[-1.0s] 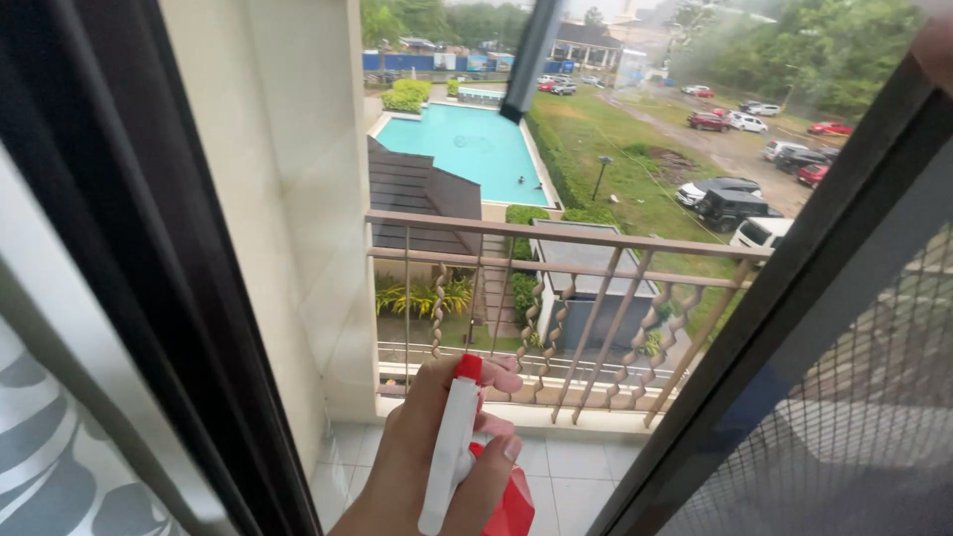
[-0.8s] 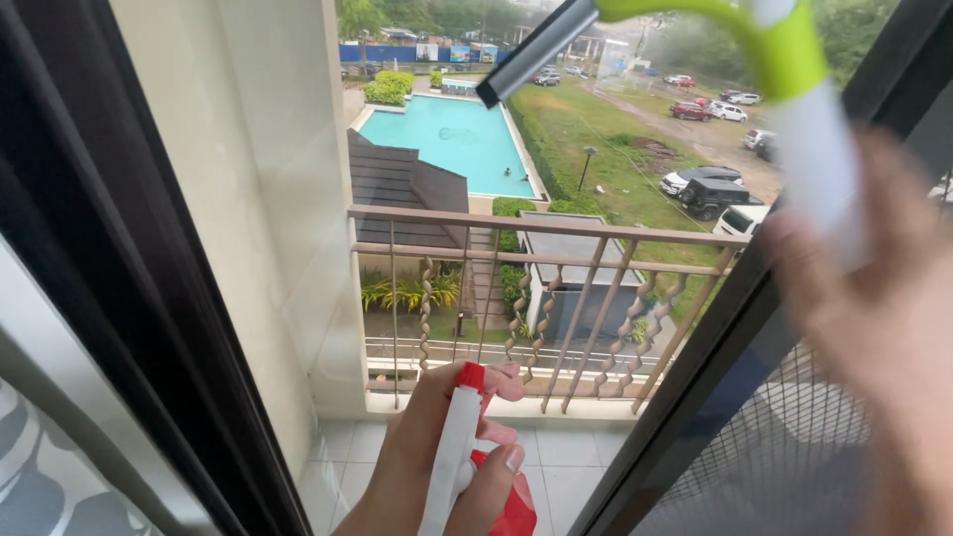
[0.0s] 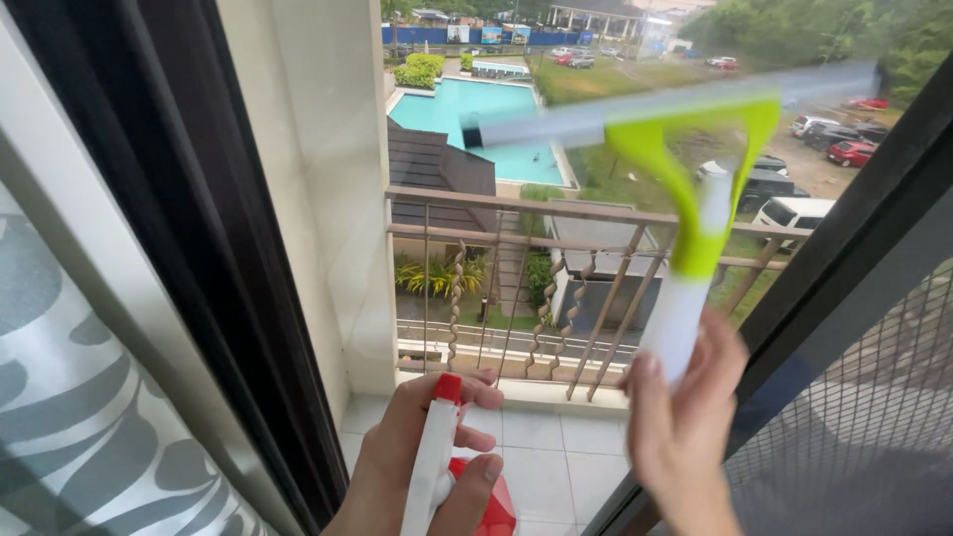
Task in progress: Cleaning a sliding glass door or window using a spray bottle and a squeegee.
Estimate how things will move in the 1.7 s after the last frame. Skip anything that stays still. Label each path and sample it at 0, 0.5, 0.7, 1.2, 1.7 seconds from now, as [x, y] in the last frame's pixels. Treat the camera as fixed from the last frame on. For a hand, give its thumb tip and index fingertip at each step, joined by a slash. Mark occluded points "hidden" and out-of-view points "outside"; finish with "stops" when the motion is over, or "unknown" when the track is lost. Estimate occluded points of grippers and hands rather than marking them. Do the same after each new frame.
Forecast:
red spray bottle with white trigger head: [447, 473] [465, 444] [471, 459] [490, 453] [521, 452]
green and white squeegee: [700, 223] [874, 17] [892, 22] [688, 252] [688, 222]
left hand: [486, 451]/[471, 383] [507, 426]/[497, 351] [516, 430]/[507, 362] [531, 429]/[512, 358] [559, 422]/[532, 357]
right hand: [644, 355]/[697, 308] [823, 52]/outside [849, 61]/outside [635, 352]/[687, 322] [657, 340]/[684, 302]

